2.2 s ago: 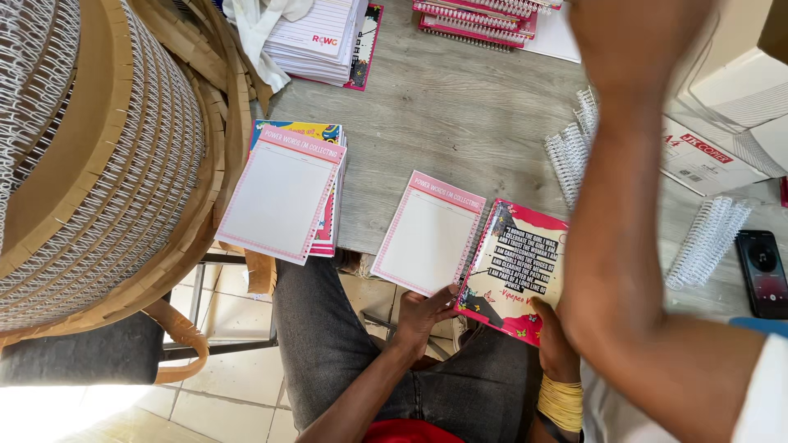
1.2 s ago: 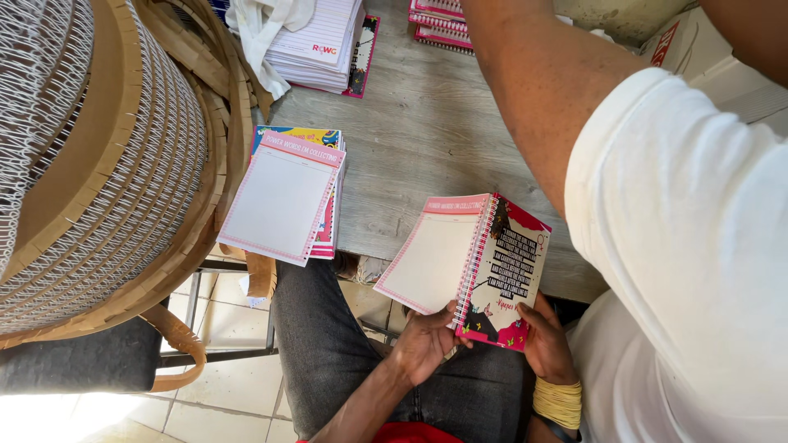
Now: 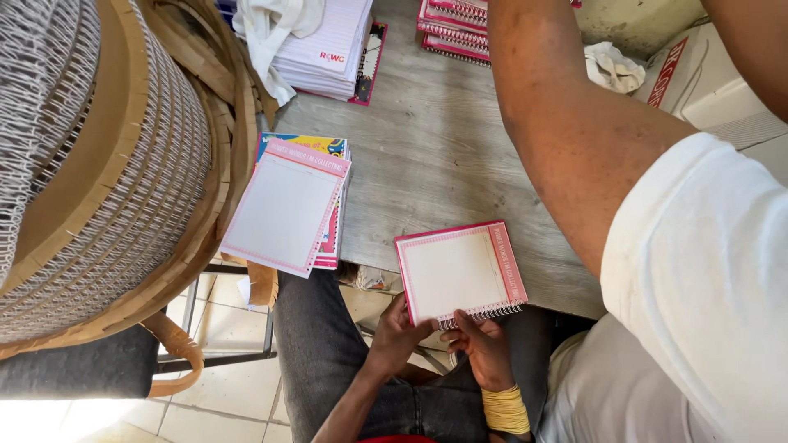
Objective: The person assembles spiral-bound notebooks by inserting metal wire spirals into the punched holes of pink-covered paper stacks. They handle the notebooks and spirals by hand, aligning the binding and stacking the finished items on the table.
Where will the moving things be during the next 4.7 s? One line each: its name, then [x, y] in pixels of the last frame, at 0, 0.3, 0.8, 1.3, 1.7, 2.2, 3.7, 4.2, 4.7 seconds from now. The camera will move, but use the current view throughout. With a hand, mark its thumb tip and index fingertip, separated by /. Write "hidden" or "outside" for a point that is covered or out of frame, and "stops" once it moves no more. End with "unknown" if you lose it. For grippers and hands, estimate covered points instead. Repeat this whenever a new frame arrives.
pink spiral-bound notebook: [459, 273] [456, 276] [454, 272] [455, 278] [456, 145] [455, 93] stops
punched paper stack with pink-bordered top page: [287, 206] [287, 206] [287, 206] [287, 206] [287, 206] [287, 206] [291, 198] [368, 177] [456, 263]
left hand: [440, 328]/[430, 300] [425, 321]/[422, 295] [421, 315]/[412, 287] [426, 321]/[423, 307] [389, 328]/[399, 326] [291, 292]/[301, 262] [310, 252]/[297, 231] [341, 257]/[364, 243] [389, 325]/[388, 310]
right hand: [458, 322]/[455, 325] [476, 322]/[475, 327] [497, 313]/[496, 318] [464, 322]/[467, 340] [469, 192]/[458, 190] [411, 265]/[404, 260] [320, 299]/[326, 249] [411, 317]/[387, 307] [451, 303]/[449, 289]

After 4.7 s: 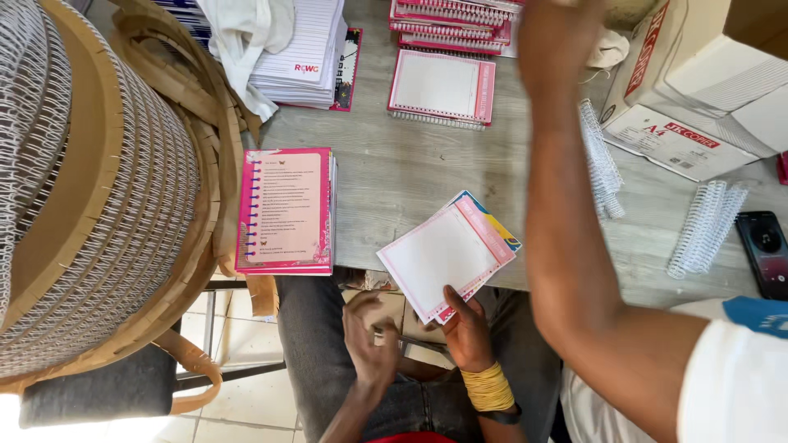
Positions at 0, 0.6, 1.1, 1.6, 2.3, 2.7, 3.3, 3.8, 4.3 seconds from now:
punched paper stack with pink-bordered top page: [448, 257] [418, 313] [434, 243] [438, 227] [438, 228] [444, 219] [449, 220] [435, 224] [435, 224]
left hand: [385, 326]/[382, 310] [384, 307]/[385, 286] [408, 255]/[389, 220] [402, 232]/[403, 217] [394, 232]/[395, 219] [401, 222]/[396, 215] [400, 225]/[398, 223] [399, 162]/[378, 138] outside/[392, 0]
right hand: [447, 297]/[446, 284] [466, 313]/[454, 300] [474, 255]/[486, 225] [477, 240]/[479, 227] [475, 234]/[483, 219] [479, 234]/[484, 223] [476, 242]/[478, 232] [518, 186]/[523, 176] outside/[526, 25]

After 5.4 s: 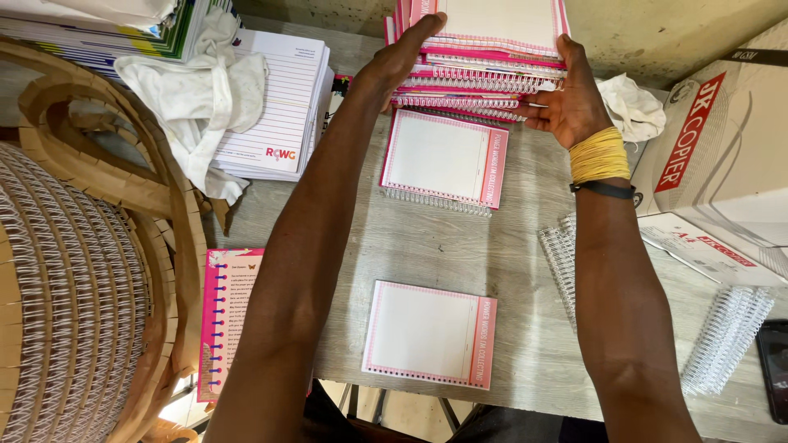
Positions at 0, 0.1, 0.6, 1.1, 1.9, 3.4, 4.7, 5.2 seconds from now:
thick stack of pink spiral notebooks: [490, 34] [489, 34] [525, 59] [710, 309] outside hidden outside outside
small stack of pink spiral notebooks: [458, 105] [458, 105] [458, 105] [458, 105] [458, 105] [472, 64] [654, 304] outside
left hand: [452, 16]/[440, 16] [450, 18]/[440, 18] [461, 72]/[403, 72] [651, 354]/[602, 279] outside/[721, 407] [437, 61]/[409, 72] [585, 317]/[550, 256] [504, 397]/[500, 375]
right hand: [566, 45]/[545, 52] [564, 42]/[535, 72] [594, 112]/[589, 114] outside/[783, 374] outside [513, 91]/[516, 95] [693, 355]/[694, 320] outside

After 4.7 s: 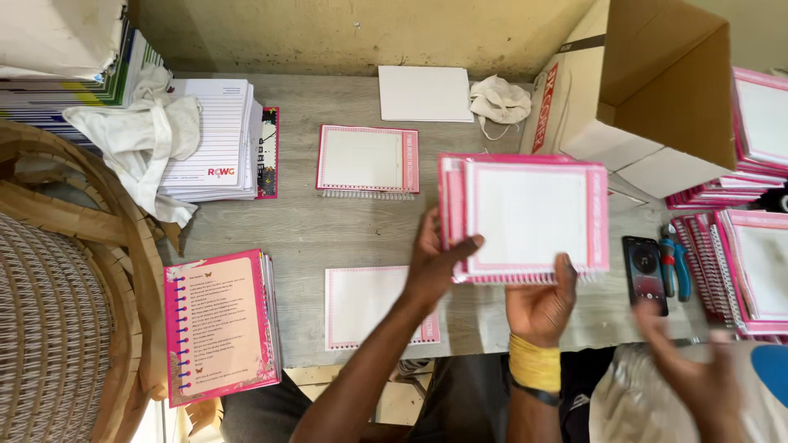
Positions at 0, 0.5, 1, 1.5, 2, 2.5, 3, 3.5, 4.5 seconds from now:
punched paper stack with pink-bordered top page: [376, 308] [376, 308] [376, 308] [374, 304] [379, 378] [382, 370] [403, 319] [402, 309] [386, 328]
small stack of pink spiral notebooks: [524, 219] [663, 272] [775, 282] stops
left hand: [486, 246]/[457, 211] [448, 336]/[444, 323] [384, 358]/[389, 353] [343, 374]/[360, 398] [351, 381]/[360, 372] [344, 362]/[353, 364] [371, 329]/[370, 313] [367, 319]/[365, 312] [354, 374]/[364, 373]
right hand: [569, 257]/[569, 235] [682, 340]/[691, 304] outside/[750, 308] [365, 268]/[371, 257] [365, 359]/[371, 337] [425, 367]/[420, 340] [447, 336]/[439, 317] [447, 328]/[445, 312] [480, 268]/[491, 250]

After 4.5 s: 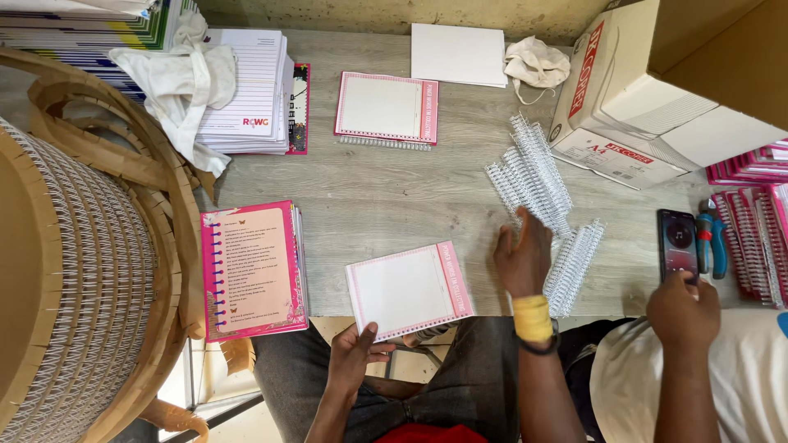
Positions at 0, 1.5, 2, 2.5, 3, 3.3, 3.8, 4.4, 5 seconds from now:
white wire spiral: hidden [437, 360] [413, 361] [430, 338] [433, 332] [433, 332] [434, 329] [421, 334] [422, 338]
left hand: [376, 331]/[385, 331] [383, 327]/[384, 344] [384, 328]/[391, 336] [385, 341]/[394, 326] [392, 349]/[394, 333] [389, 342]/[396, 340] [393, 336]/[397, 342] [387, 332]/[387, 341] [386, 348]/[387, 345]
right hand: [507, 235]/[519, 218] [406, 359]/[405, 359] [388, 354]/[390, 349] [394, 351]/[423, 386] [397, 333]/[396, 344] [397, 342]/[392, 343] [402, 329]/[399, 338] [462, 327]/[461, 326] [467, 312]/[463, 346]

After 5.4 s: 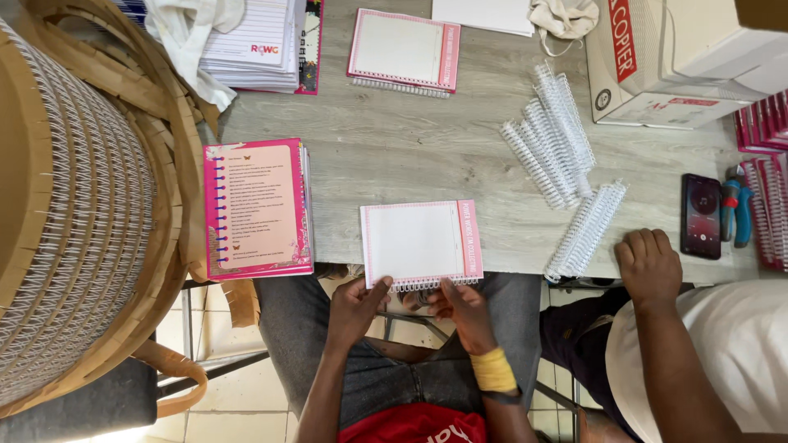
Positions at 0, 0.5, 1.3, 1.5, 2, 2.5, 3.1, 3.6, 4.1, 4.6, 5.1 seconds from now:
punched paper stack with pink-bordered top page: [421, 244] [420, 239] [411, 280] [406, 285] [433, 255] [410, 225] stops
white wire spiral: [433, 284] [435, 284] [483, 297] [477, 302] [495, 276] [402, 303] [402, 303] [402, 303] [402, 303] hidden hidden
glossy pink notebook cover with printed text: [256, 207] [256, 207] [256, 207] [256, 207] [256, 207] [267, 228] [351, 265] [370, 275] [361, 271] [347, 286] [399, 307]
colourful butterfly notebook cover: hidden hidden hidden hidden hidden [246, 157] [257, 211] [263, 231] [269, 229] [423, 263] [338, 308]
left hand: [391, 288]/[390, 301] [390, 286]/[391, 288] [383, 294]/[389, 266] [377, 298]/[383, 265] [367, 290]/[329, 251] [301, 289]/[304, 273] [261, 304]/[255, 265] [273, 303]/[281, 290] [260, 300]/[253, 292] [325, 335]/[326, 310] [352, 324]/[358, 304]
right hand: [446, 287]/[441, 301] [437, 285]/[439, 321] [470, 274]/[456, 263] [469, 274]/[465, 293] [490, 253]/[486, 253] [398, 285]/[394, 279] [393, 294]/[384, 290] [413, 298]/[400, 278] [404, 296]/[388, 281] [412, 318]/[398, 317] [490, 286]/[456, 259]

